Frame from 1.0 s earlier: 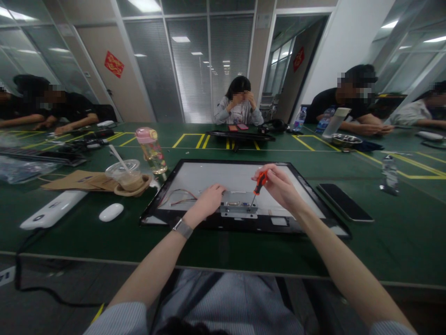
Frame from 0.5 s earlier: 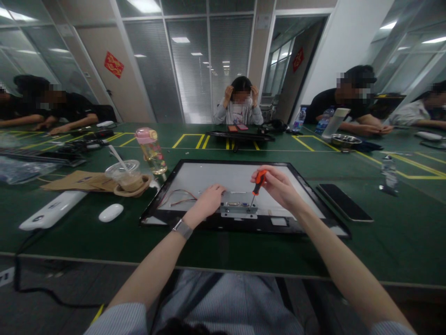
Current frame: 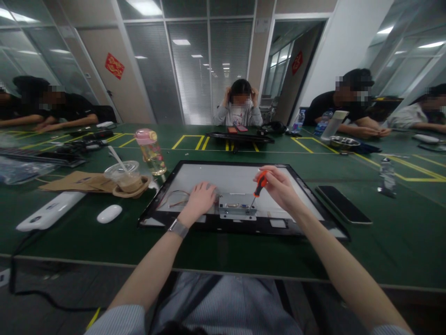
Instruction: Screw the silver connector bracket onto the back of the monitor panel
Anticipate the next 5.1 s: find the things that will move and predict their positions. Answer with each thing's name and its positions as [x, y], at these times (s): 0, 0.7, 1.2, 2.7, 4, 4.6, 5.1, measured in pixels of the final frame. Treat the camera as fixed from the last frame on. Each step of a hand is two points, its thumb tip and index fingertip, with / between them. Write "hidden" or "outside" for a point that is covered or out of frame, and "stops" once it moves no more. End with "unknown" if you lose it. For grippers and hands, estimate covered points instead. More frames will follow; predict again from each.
orange and black screwdriver: [259, 188] [257, 187] [258, 188] [245, 190] [261, 178] stops
left hand: [213, 193]/[215, 187] [212, 194]/[218, 188] [215, 195]/[222, 191] [214, 196]/[223, 191] [226, 211]/[230, 214] [227, 211]/[227, 214] [222, 210]/[225, 216]
right hand: [266, 173]/[260, 171] [262, 178]/[259, 172] [262, 175]/[257, 171] [250, 186]/[250, 177] [266, 172]/[270, 174] [267, 171]/[268, 172] [266, 169]/[267, 170]

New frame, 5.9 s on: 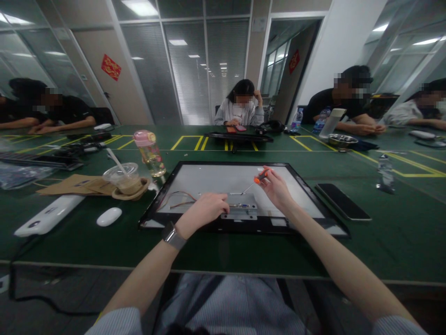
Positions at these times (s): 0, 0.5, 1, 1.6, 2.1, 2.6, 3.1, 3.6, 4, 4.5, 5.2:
orange and black screwdriver: [258, 180] [258, 179] [258, 179] [258, 180] [257, 180] [257, 181] [255, 181] [245, 189] [243, 189] [243, 189] [250, 184]
left hand: [223, 210]/[225, 215] [223, 211]/[224, 212] [221, 212]/[226, 213] [226, 208]/[228, 212] [226, 211]/[228, 214] [225, 211]/[225, 215] [224, 212]/[224, 215] [215, 194]/[224, 192] [215, 195]/[224, 192] [215, 194]/[224, 190] [226, 212]/[229, 215]
right hand: [264, 168]/[265, 168] [265, 168]/[265, 168] [265, 168]/[265, 168] [265, 168]/[266, 168] [265, 168]/[266, 167] [265, 168]/[266, 168] [264, 169]/[264, 167] [252, 180]/[250, 172] [249, 183]/[247, 173] [249, 184]/[249, 174] [261, 174]/[260, 167]

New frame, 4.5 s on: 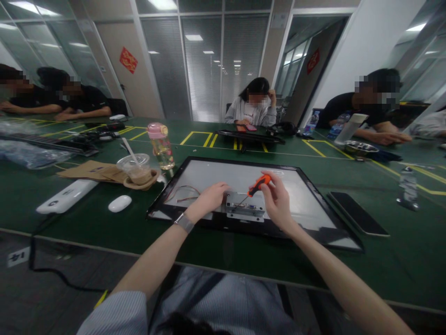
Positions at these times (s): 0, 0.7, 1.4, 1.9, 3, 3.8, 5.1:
orange and black screwdriver: [253, 190] [260, 185] [263, 185] [262, 185] [256, 188] [252, 189] [242, 192]
left hand: [222, 192]/[232, 189] [233, 211]/[235, 214] [230, 209]/[236, 211] [232, 210]/[236, 215] [226, 193]/[229, 195] [219, 192]/[222, 194] [219, 191]/[222, 193]
right hand: [260, 185]/[261, 174] [273, 175]/[272, 168] [276, 174]/[274, 167] [276, 174]/[274, 166] [266, 180]/[264, 171] [261, 183]/[259, 173] [245, 187]/[240, 179]

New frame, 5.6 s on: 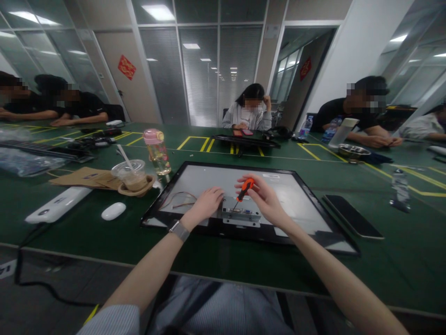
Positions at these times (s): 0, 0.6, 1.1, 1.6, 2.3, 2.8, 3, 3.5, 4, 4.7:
right hand: [248, 190]/[242, 180] [248, 189]/[242, 183] [250, 189]/[246, 185] [251, 188]/[244, 182] [254, 188]/[247, 178] [239, 193]/[239, 189] [243, 189]/[239, 185] [245, 189]/[243, 187] [240, 196]/[238, 189] [247, 194]/[240, 183]

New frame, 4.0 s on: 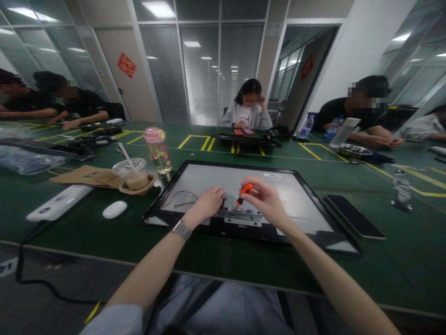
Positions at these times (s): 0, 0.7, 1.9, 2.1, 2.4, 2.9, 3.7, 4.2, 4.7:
right hand: [242, 196]/[240, 188] [249, 193]/[242, 182] [250, 192]/[247, 184] [256, 190]/[246, 184] [249, 194]/[245, 190] [257, 190]/[247, 181] [255, 190]/[249, 188] [254, 190]/[253, 188] [258, 189]/[253, 186]

